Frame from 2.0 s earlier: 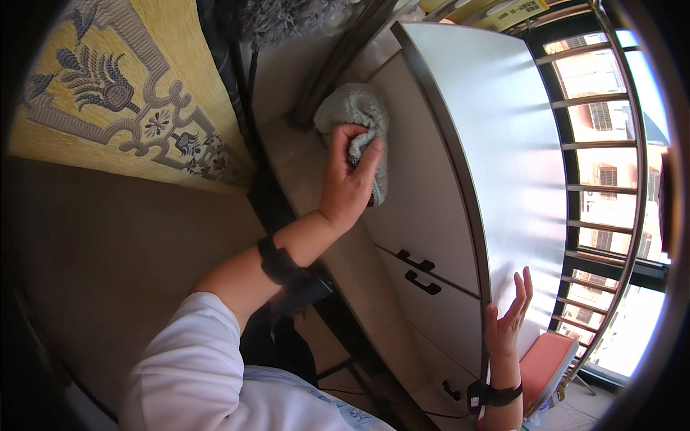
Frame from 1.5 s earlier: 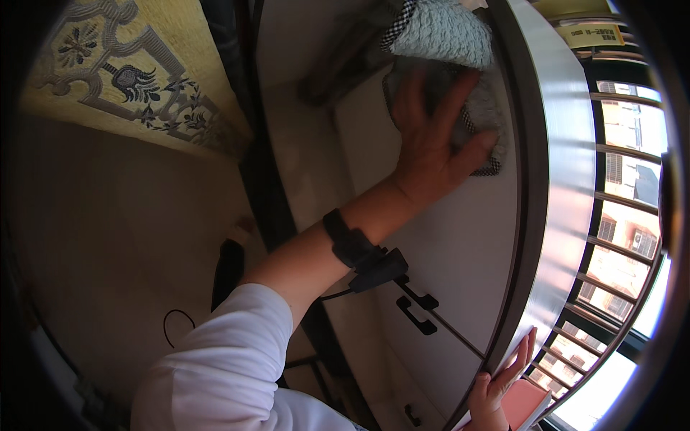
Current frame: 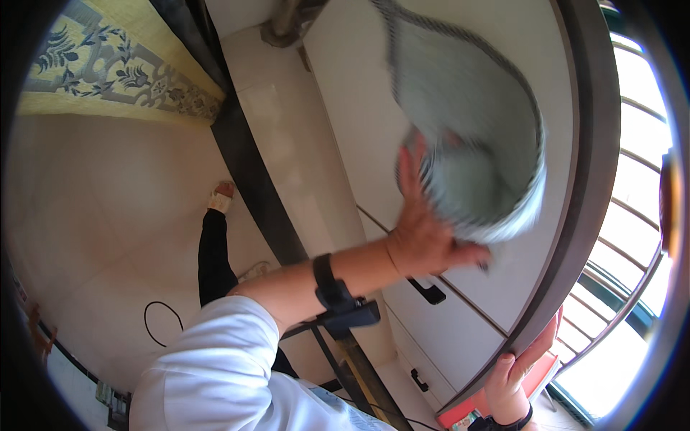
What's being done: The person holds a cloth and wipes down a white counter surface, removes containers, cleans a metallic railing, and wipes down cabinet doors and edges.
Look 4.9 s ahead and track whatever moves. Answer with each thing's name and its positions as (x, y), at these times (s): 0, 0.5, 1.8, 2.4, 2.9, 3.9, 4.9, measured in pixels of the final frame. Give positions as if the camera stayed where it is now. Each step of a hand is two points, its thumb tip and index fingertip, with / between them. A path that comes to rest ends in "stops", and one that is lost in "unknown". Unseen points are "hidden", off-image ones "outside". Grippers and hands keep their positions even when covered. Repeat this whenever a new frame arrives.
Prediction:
gray-green cleaning cloth: (469, 140) (344, 173) (337, 163) (389, 263) (429, 354) (431, 363) (383, 294)
left hand: (461, 227)/(441, 154) (364, 162)/(359, 170) (350, 149)/(356, 159) (390, 238)/(403, 240) (419, 371)/(424, 351) (423, 376)/(439, 379) (457, 396)/(465, 401)
right hand: (513, 353)/(558, 306) (504, 340)/(554, 301) (498, 341)/(550, 300) (466, 411)/(512, 390) (383, 371)/(389, 361) (430, 350)/(429, 351) (389, 297)/(379, 283)

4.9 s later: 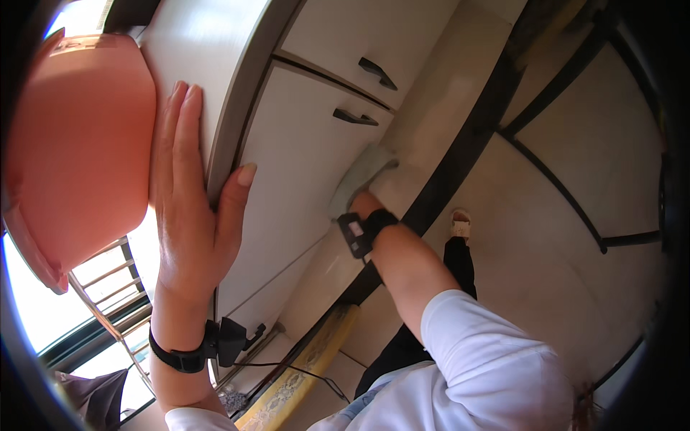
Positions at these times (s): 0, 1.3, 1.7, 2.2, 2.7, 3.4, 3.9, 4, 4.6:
gray-green cleaning cloth: (361, 180) (357, 3) outside (401, 107) (470, 32) (481, 30) (478, 31) (479, 32) (492, 40)
left hand: (230, 160)/(195, 89) (263, 66)/(230, 12) (254, 82)/(222, 21) (251, 74)/(202, 22) (210, 116)/(168, 62) (192, 157)/(156, 115) (196, 160)/(157, 118) (196, 159)/(157, 118) (184, 161)/(148, 124)
right hand: (345, 197)/(353, 192) (294, 24)/outside outside (398, 91)/(397, 91) (488, 18)/(490, 14) (454, 18)/(448, 9) (454, 20)/(451, 10) (459, 20)/(459, 10) (473, 27)/(474, 15)

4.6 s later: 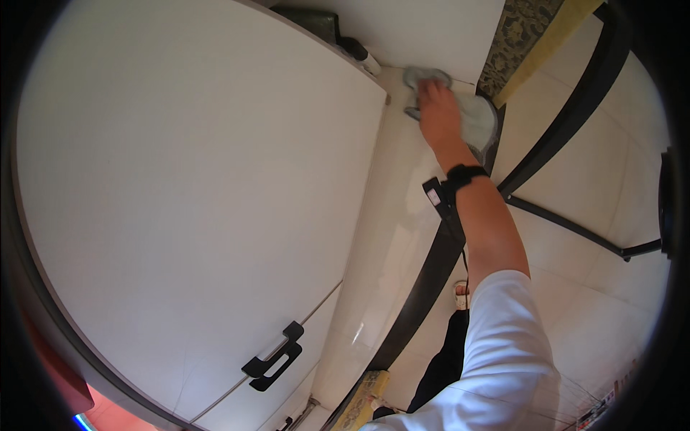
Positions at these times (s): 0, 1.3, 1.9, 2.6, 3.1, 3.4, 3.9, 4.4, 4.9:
gray-green cleaning cloth: (453, 110) (419, 186) (391, 258) (350, 337) (342, 373) (347, 378) (344, 365) (339, 374) (329, 390)
left hand: (184, 415)/(152, 383) (167, 429)/(135, 395) outside/(334, 430) (357, 428)/(349, 421) outside/(369, 430) (379, 429)/(374, 424) (377, 427)/(372, 422) outside outside
right hand: (423, 99)/(420, 81) (384, 199)/(378, 178) (380, 265)/(367, 250) (341, 338)/(335, 327) (337, 377)/(328, 373) (344, 370)/(332, 370) (345, 366)/(333, 363) (336, 374)/(324, 369) (329, 388)/(322, 389)

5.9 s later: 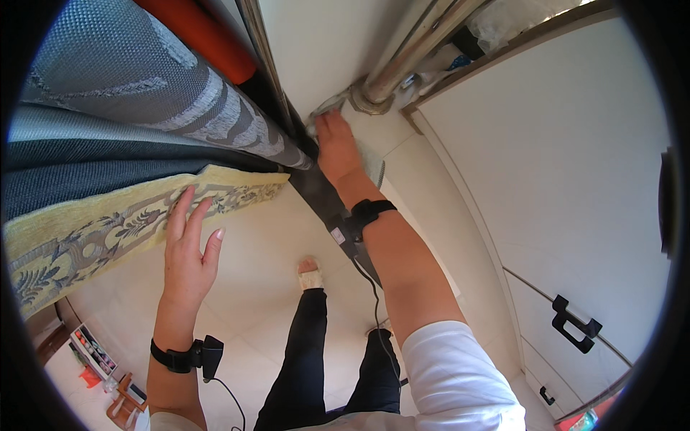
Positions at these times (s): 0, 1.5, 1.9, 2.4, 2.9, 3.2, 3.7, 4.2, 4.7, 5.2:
gray-green cleaning cloth: (345, 140) (350, 154) (312, 141) (428, 247) (322, 160) (383, 237) (391, 326) outside outside hidden
left hand: (212, 232)/(206, 203) (225, 267)/(221, 244) (244, 274)/(240, 250) (251, 300)/(248, 277) (257, 308)/(254, 287) (265, 323)/(261, 300) (298, 373)/(296, 340) outside/(301, 397) unknown
right hand: (322, 146)/(308, 128) (347, 142)/(352, 119) (307, 153)/(296, 133) (439, 227)/(459, 218) (319, 173)/(322, 147) (379, 256)/(372, 241) (399, 310)/(401, 302) outside outside unknown

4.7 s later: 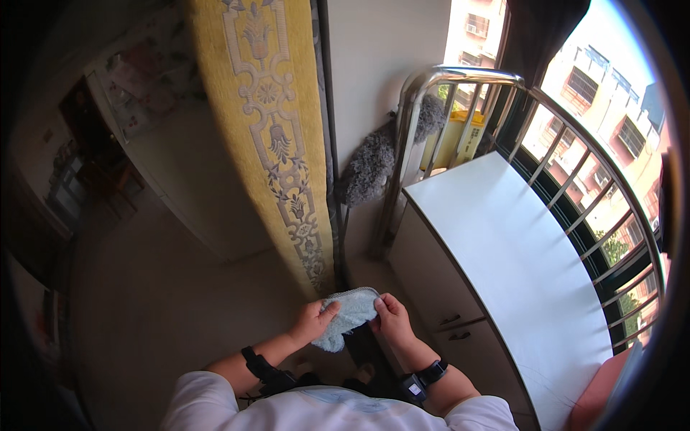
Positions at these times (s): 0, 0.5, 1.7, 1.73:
gray-green cleaning cloth: (345, 315) (215, 325) (194, 196) (194, 202)
left hand: (336, 304)/(332, 307) (202, 324)/(202, 314) (181, 211)/(186, 205) (182, 208)/(188, 203)
right hand: (385, 297)/(381, 305) (216, 320)/(220, 310) (201, 189)/(200, 194) (200, 195)/(201, 198)

